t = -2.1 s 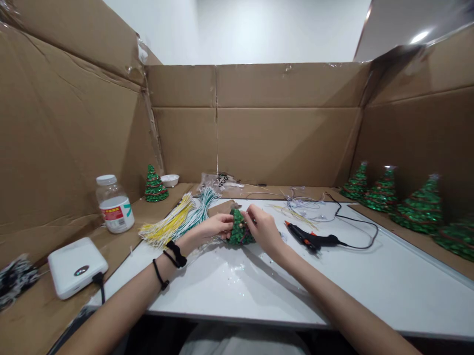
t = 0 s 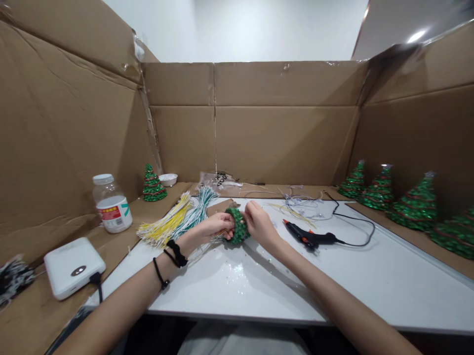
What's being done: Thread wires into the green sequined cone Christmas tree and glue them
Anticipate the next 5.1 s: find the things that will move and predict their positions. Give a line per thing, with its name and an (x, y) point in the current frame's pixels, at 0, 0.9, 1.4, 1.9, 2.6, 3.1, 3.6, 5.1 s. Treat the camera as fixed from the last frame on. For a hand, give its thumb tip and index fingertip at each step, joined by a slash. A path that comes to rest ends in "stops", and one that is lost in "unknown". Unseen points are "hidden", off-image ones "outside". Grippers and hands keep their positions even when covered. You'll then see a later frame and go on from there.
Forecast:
green sequined cone Christmas tree: (237, 227) (247, 224) (245, 226) (242, 227) (241, 226) (242, 227) stops
black hot glue gun: (304, 237) (304, 233) (274, 214) (274, 228) (271, 226) (272, 227) (272, 227) (302, 232)
left hand: (238, 229)/(235, 228) (244, 220)/(241, 221) (243, 219)/(240, 222) (242, 220)/(238, 224) (243, 221)/(240, 224) (243, 220)/(239, 224) (243, 221)/(238, 223) (242, 229)/(242, 226)
right hand: (245, 213)/(248, 220) (321, 236)/(303, 231) (268, 221)/(276, 218) (267, 230)/(280, 234) (265, 232)/(279, 235) (265, 230)/(279, 235) (266, 229)/(281, 234) (245, 215)/(250, 220)

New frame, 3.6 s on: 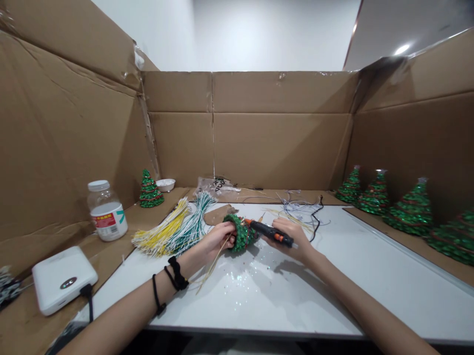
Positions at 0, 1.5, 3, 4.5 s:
black hot glue gun: (271, 234) (301, 239) stops
left hand: (241, 228)/(236, 230) (241, 236)/(241, 233) (241, 234)/(239, 235) (241, 240)/(239, 241)
right hand: (265, 236)/(280, 241) (244, 222)/(249, 227) (240, 222)/(234, 217) (242, 233)/(237, 222)

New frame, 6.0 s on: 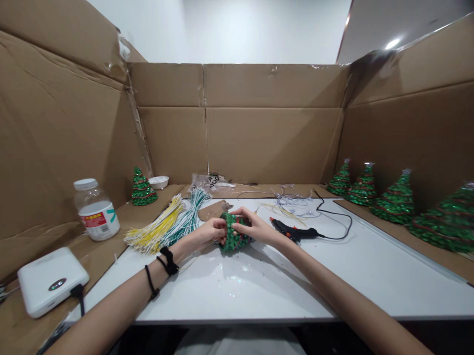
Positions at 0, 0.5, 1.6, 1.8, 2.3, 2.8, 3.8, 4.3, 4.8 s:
right hand: (233, 226)/(230, 217) (233, 224)/(230, 217) (236, 224)/(228, 215) (236, 224)/(227, 214) (236, 224)/(227, 214) (237, 227)/(229, 217) (237, 226)/(230, 217) (237, 225)/(228, 215) (264, 194)/(262, 206)

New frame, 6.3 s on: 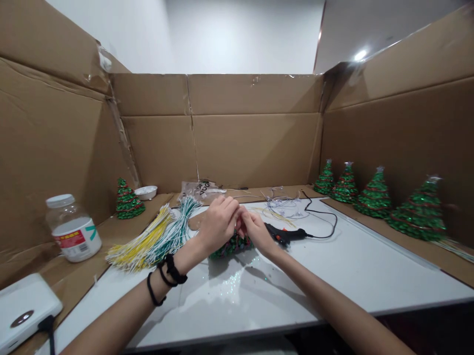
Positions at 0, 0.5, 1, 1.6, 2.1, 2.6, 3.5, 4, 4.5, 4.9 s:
wooden-handled threading needle: (241, 223) (241, 223) (241, 224) (243, 222) (241, 201) (245, 204) (256, 215) stops
left hand: (239, 209)/(237, 220) (238, 212)/(233, 226) (236, 215)/(236, 224) (207, 208)/(207, 213) (221, 224)/(223, 236) (220, 224)/(225, 233) (219, 224)/(225, 233) (220, 225)/(225, 232) (220, 230)/(225, 242) (222, 234)/(226, 244)
right hand: (241, 207)/(240, 228) (241, 209)/(240, 218) (242, 208)/(244, 217) (245, 219)/(233, 214) (242, 196)/(236, 196) (236, 204)/(237, 202) (237, 212)/(240, 229) (237, 212)/(240, 230) (236, 213)/(242, 230) (233, 218)/(242, 234)

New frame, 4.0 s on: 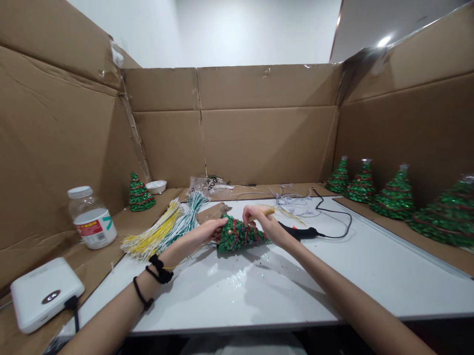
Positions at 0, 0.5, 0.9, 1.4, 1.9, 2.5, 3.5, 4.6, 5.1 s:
wooden-handled threading needle: (267, 211) (267, 211) (264, 213) (263, 215) (264, 216) (263, 216) hidden hidden (272, 185)
left hand: (229, 220)/(234, 227) (230, 225)/(234, 236) (232, 229)/(235, 239) (232, 229)/(234, 239) (233, 229)/(235, 237) (234, 230)/(233, 237) (232, 221)/(230, 237) (202, 241)/(212, 239) unknown
right hand: (248, 207)/(250, 225) (247, 209)/(252, 226) (243, 213)/(253, 229) stops

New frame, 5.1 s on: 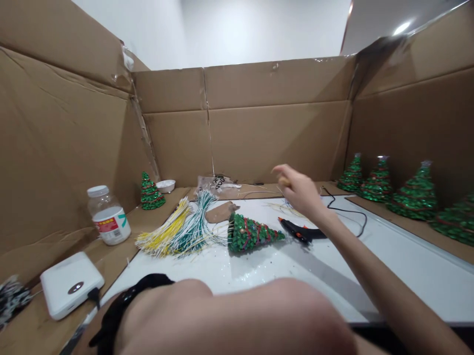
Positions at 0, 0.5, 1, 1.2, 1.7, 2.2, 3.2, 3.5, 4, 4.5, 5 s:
wooden-handled threading needle: (284, 182) (277, 188) (268, 194) (264, 207) (276, 192) (273, 195) (268, 203) (260, 209) (254, 222) (283, 195) (309, 180)
yellow and white wire pair: hidden hidden (247, 184) (244, 193) (255, 254) (255, 248) (246, 256) (248, 257) (246, 259) (254, 200) (267, 188)

